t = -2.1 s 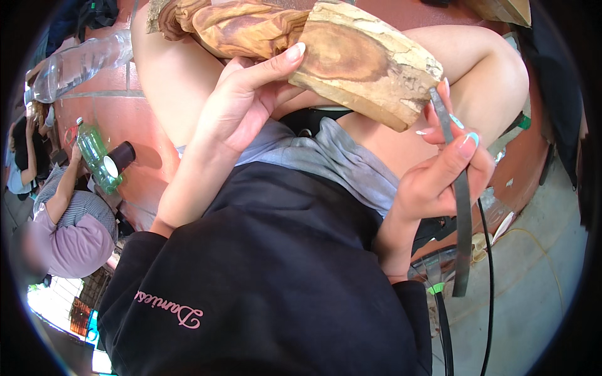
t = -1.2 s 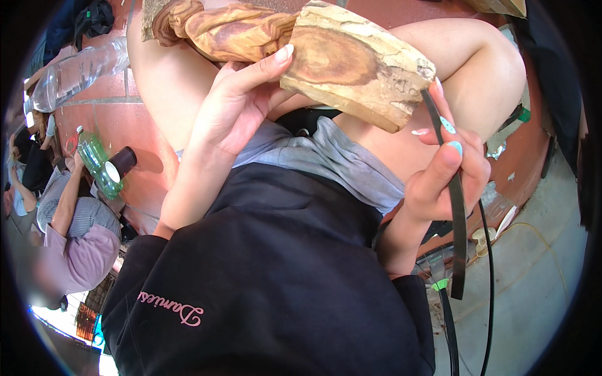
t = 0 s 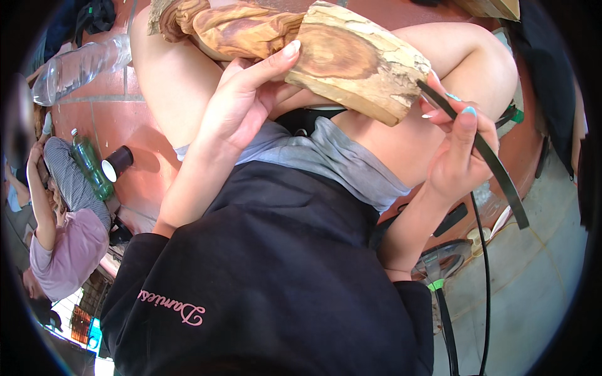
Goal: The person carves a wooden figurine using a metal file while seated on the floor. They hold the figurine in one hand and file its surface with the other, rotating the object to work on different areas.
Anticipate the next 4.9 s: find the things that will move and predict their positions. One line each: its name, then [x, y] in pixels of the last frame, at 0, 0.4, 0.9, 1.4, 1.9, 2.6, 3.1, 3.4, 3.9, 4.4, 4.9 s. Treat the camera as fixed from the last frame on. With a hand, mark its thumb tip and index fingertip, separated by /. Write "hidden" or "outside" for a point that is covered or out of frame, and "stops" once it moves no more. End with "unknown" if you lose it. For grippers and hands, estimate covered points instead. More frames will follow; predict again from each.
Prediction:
flat metal file: [481, 144] [480, 152] [427, 156] [416, 148] [512, 157] [458, 171] [444, 178] [444, 177] [438, 180] [444, 171] [454, 162]
right hand: [467, 110]/[452, 100] [483, 141]/[465, 107] [414, 93]/[442, 101] [409, 63]/[449, 85] [548, 117]/[507, 49] [442, 116]/[454, 107] [429, 109]/[445, 125] [427, 108]/[445, 126] [423, 105]/[438, 122] [423, 101]/[437, 118] [437, 103]/[444, 116]

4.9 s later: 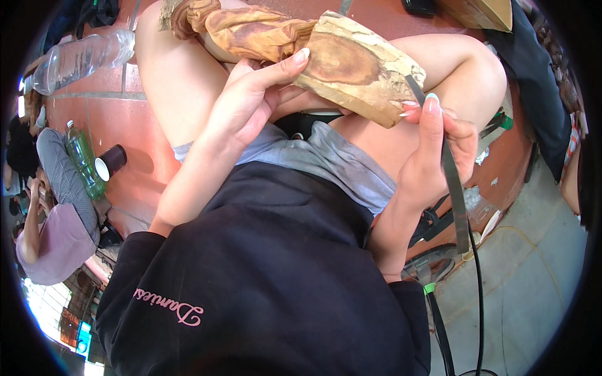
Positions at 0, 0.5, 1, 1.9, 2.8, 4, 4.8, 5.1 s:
flat metal file: [448, 160] [433, 176] [443, 164] [445, 169] [494, 72] [492, 103] [485, 96] [486, 104]
right hand: [432, 106]/[438, 119] [417, 112]/[431, 127] [425, 105]/[437, 118] [414, 112]/[435, 121] [440, 76]/[452, 73] [441, 86]/[455, 90] [440, 81]/[448, 84] [442, 84]/[450, 88]

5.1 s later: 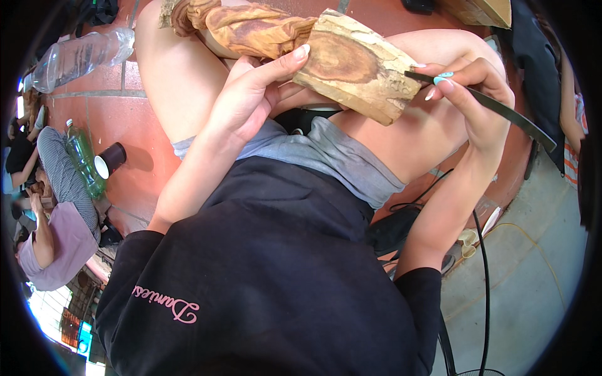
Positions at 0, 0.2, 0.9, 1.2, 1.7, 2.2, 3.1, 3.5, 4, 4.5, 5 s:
flat metal file: [486, 101] [486, 108] [465, 153] [452, 168] [454, 172] [452, 162] [438, 176] [438, 161] [448, 164] [419, 181] [439, 163]
right hand: [443, 81]/[451, 85] [440, 87]/[449, 90] [432, 108]/[447, 117] [419, 115]/[434, 125] [421, 119]/[434, 128] [421, 111]/[433, 124] [418, 117]/[431, 132] [419, 110]/[431, 123] [429, 113]/[438, 124] [409, 114]/[420, 128] [427, 115]/[430, 126]

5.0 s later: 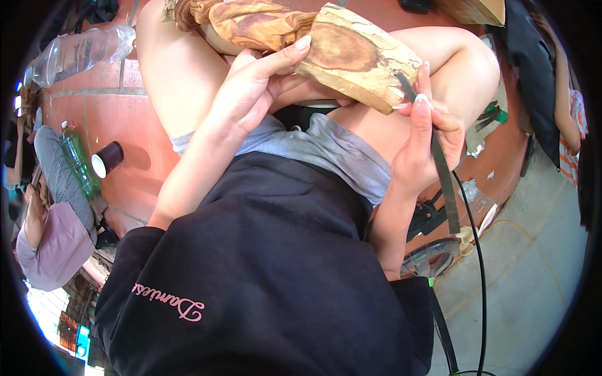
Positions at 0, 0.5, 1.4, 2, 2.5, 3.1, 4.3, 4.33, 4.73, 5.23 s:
flat metal file: [437, 150] [435, 163] [452, 149] [447, 137] [449, 145] [448, 168] [450, 169] [457, 168] [438, 176] [424, 190]
right hand: [424, 103]/[427, 114] [413, 103]/[426, 114] [427, 100]/[431, 111] [423, 92]/[428, 102] [424, 100]/[431, 109] [436, 122]/[446, 128] [453, 116]/[456, 121] [461, 117]/[462, 122] [423, 124]/[431, 139] [413, 122]/[416, 148]

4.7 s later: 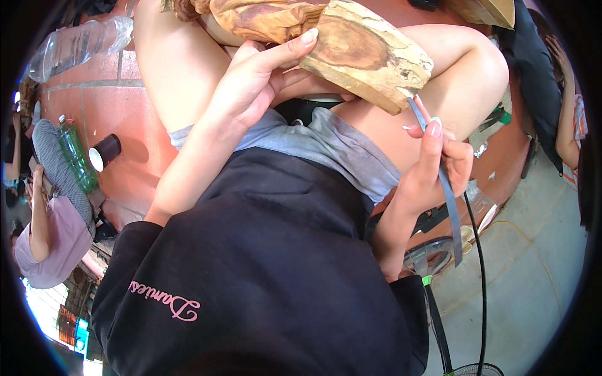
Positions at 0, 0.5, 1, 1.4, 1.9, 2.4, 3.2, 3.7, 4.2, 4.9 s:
flat metal file: [444, 179] [429, 193] [414, 193] [429, 198] [444, 199] [470, 187] [445, 199] [453, 200] [420, 199] [469, 155]
right hand: [431, 125]/[438, 141] [421, 123]/[423, 149] [417, 113]/[418, 137] [423, 128]/[426, 156] [432, 125]/[431, 151] [432, 106]/[433, 138] [440, 128]/[436, 151] [434, 119]/[434, 148] [422, 110]/[419, 139] [452, 114]/[450, 134]

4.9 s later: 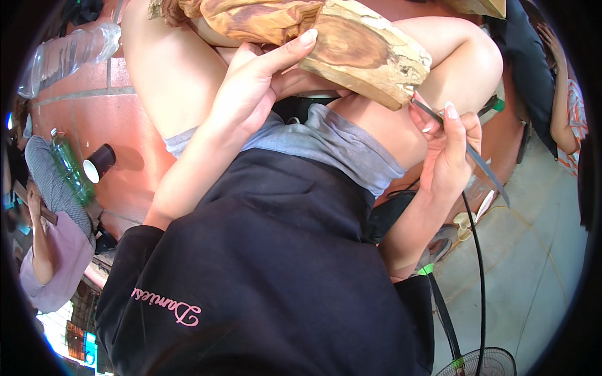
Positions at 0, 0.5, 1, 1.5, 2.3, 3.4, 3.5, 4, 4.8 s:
carved wooden figurine: [303, 24] [301, 34] stops
flat metal file: [468, 147] [455, 134] [460, 126] [451, 130] [457, 131] [458, 132] [458, 132] [460, 131] [447, 137]
left hand: [310, 36]/[317, 25] [293, 40]/[296, 29] [292, 41]/[293, 32] [295, 40]/[295, 29] [297, 39]/[295, 28] [297, 37]/[298, 27] stops
right hand: [450, 107]/[448, 127] [443, 104]/[441, 128] [439, 96]/[440, 121] [438, 100]/[437, 124] [440, 97]/[441, 125] [445, 98]/[442, 122] [445, 99]/[442, 123] [439, 97]/[437, 118] [431, 104]/[431, 122]

